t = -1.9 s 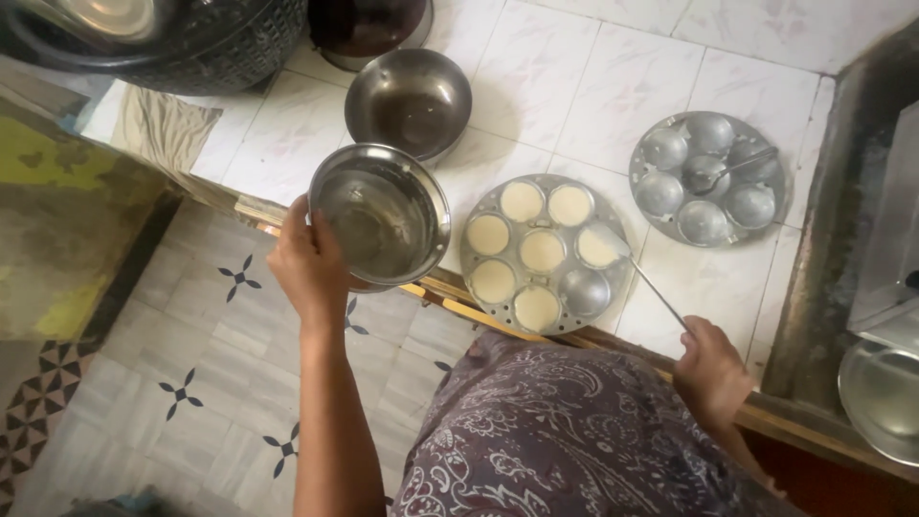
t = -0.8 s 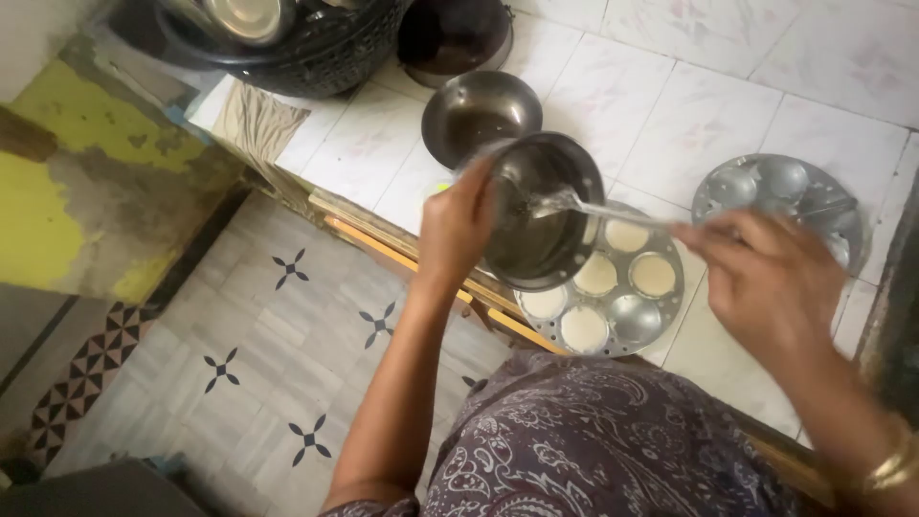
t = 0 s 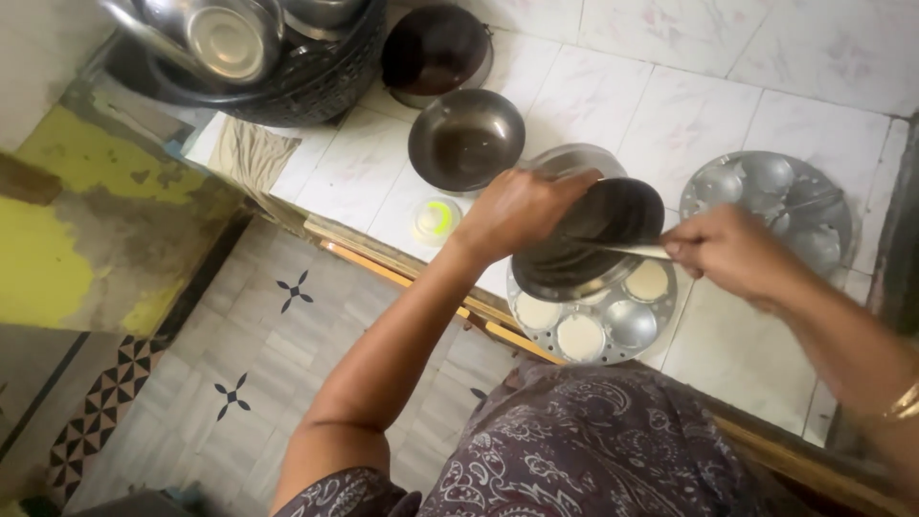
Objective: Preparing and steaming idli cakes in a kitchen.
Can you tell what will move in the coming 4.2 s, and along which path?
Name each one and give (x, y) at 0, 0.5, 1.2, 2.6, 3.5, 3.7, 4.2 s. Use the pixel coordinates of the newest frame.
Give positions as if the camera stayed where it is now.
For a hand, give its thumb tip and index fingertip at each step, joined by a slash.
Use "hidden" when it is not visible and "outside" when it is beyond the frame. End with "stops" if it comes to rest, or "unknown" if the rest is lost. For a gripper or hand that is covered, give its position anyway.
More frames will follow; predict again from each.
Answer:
steel batter pot: (584, 230) (524, 203) (457, 237) (536, 228) (547, 224) (555, 223) (568, 211)
long steel ladle: (620, 247) (667, 253) (716, 277) (597, 241) (622, 214) (608, 205) (627, 232)
left hand: (562, 198)/(592, 167) (489, 189)/(491, 162) (415, 226)/(412, 207) (465, 204)/(465, 165) (483, 196)/(484, 157) (499, 187)/(501, 152) (512, 186)/(517, 146)
right hand: (670, 249)/(666, 261) (736, 316)/(721, 307) (739, 329)/(740, 320) (692, 249)/(643, 238) (734, 261)/(683, 224) (693, 231)/(647, 204) (725, 272)/(672, 248)

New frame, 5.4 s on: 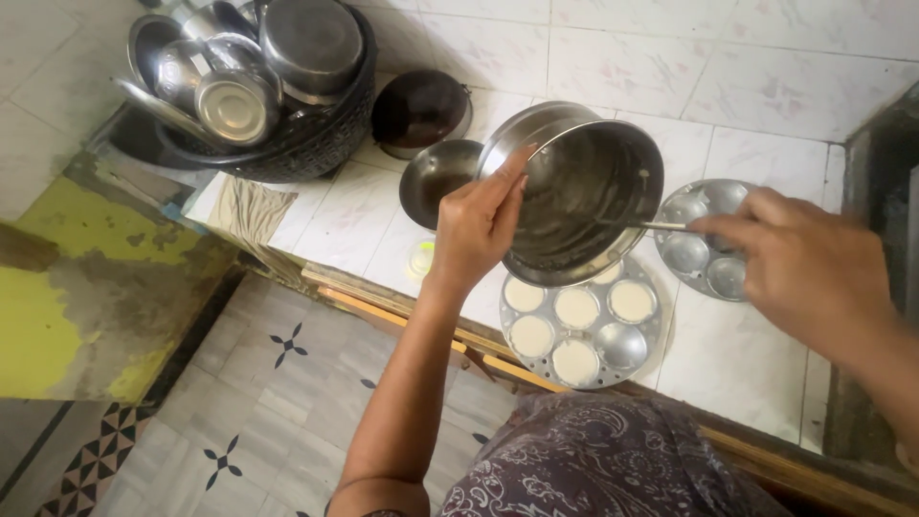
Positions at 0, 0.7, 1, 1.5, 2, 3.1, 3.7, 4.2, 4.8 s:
steel batter pot: (574, 197) (569, 191) (570, 205) (569, 223) (506, 238) (443, 263) (607, 201) (585, 156) (602, 152)
long steel ladle: (643, 224) (651, 166) (620, 222) (633, 221) (609, 258) (644, 263) (646, 258) (666, 138) (666, 138)
left hand: (520, 180)/(525, 140) (536, 190)/(559, 147) (531, 209)/(561, 166) (540, 207)/(560, 172) (470, 225)/(477, 196) (398, 260)/(395, 234) (551, 189)/(548, 171) (534, 159)/(529, 156) (555, 169)/(540, 163)
right hand: (771, 234)/(706, 226) (727, 192)/(708, 172) (675, 221)/(661, 222) (691, 225)/(672, 224) (694, 294)/(673, 287) (696, 315)/(691, 299) (700, 270)/(688, 247) (829, 432)/(800, 426) (789, 395)/(772, 389)

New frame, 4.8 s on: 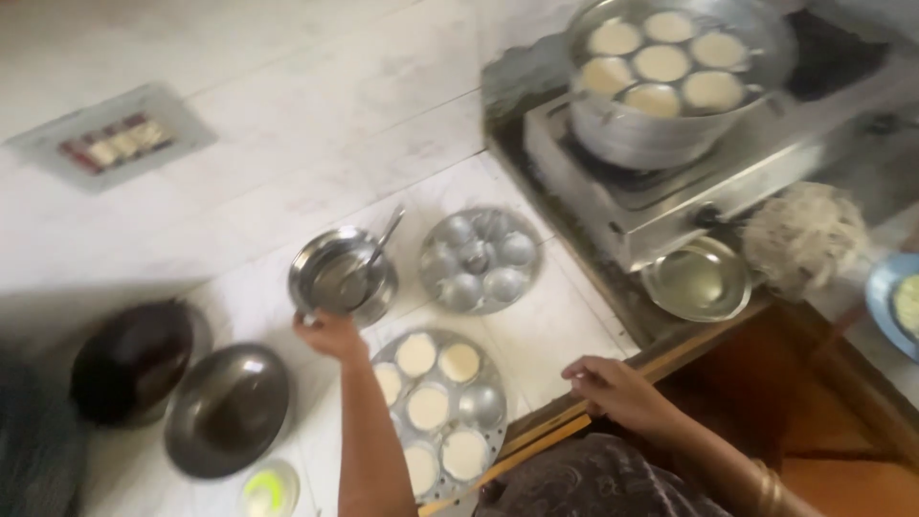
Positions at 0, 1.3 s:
left hand: (315, 310)/(299, 312) outside
right hand: (575, 384)/(566, 384) (426, 440)/(387, 380)

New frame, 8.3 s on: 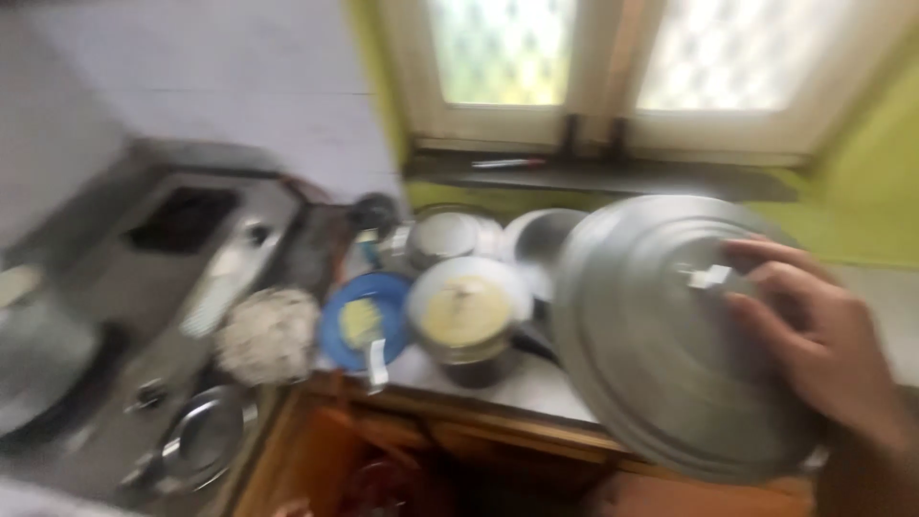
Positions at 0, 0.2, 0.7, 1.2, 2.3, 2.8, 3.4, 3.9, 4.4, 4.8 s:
domed aluminium steamer lid: (689, 333) (394, 338) (61, 327) outside outside outside outside outside outside outside
left hand: (303, 494)/(293, 479) (172, 504)/(165, 492) outside outside outside outside outside outside outside outside
right hand: (741, 302)/(739, 305) (374, 295)/(391, 290) outside/(6, 291) outside outside outside outside outside outside (43, 401)/(45, 345)

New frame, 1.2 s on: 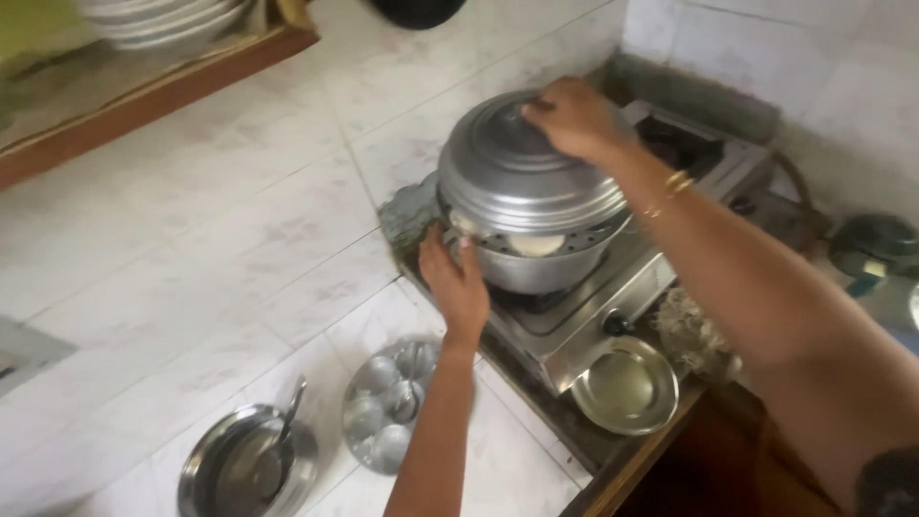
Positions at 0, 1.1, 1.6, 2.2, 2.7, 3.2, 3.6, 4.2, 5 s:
domed aluminium steamer lid: (534, 162) (512, 166) (511, 166) (516, 157) (518, 163) (518, 166) (515, 154) (555, 165) hidden
left hand: (466, 243)/(436, 227) (466, 223)/(429, 201) (462, 223)/(431, 198) (466, 165)/(422, 155) (469, 169)/(425, 160) (468, 179)/(425, 167) (460, 171)/(421, 158) (510, 188)/(477, 177) outside
right hand: (526, 108)/(544, 107) (499, 116)/(518, 100) (501, 117)/(515, 97) (498, 108)/(508, 87) (504, 110)/(508, 92) (508, 128)/(513, 104) (613, 254)/(622, 206) outside outside

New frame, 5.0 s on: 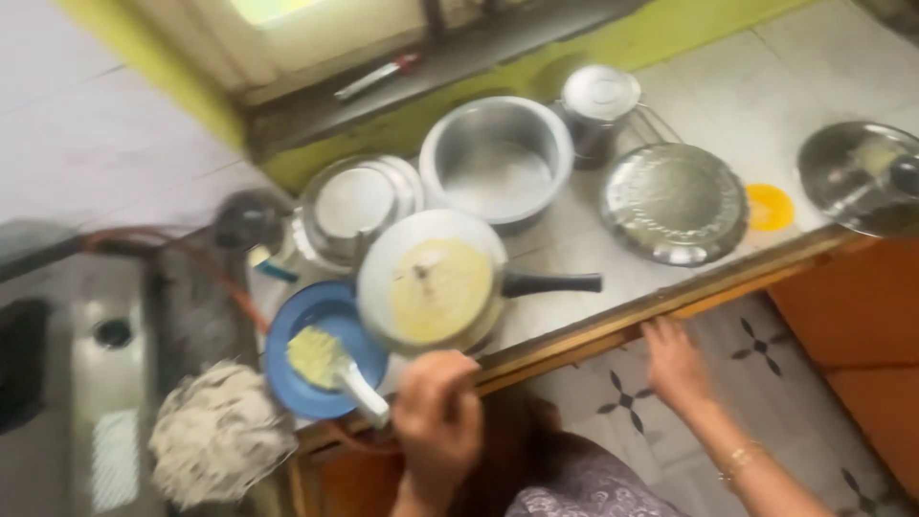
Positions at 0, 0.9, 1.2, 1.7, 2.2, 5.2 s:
orange wooden cabinet door: (560, 362) (541, 367) (546, 388) (554, 414) (523, 382) hidden
orange wooden cabinet door: (732, 294) (812, 363) (836, 395) (877, 368) (806, 306) hidden
left hand: (464, 382)/(467, 366) (651, 402)/(633, 340) (665, 432)/(645, 367) (686, 447)/(661, 408) (630, 293)/(612, 293) outside
right hand: (656, 353)/(651, 323) (777, 478)/(775, 433) outside/(883, 464) (885, 447)/(882, 409) (739, 277)/(735, 258) unknown

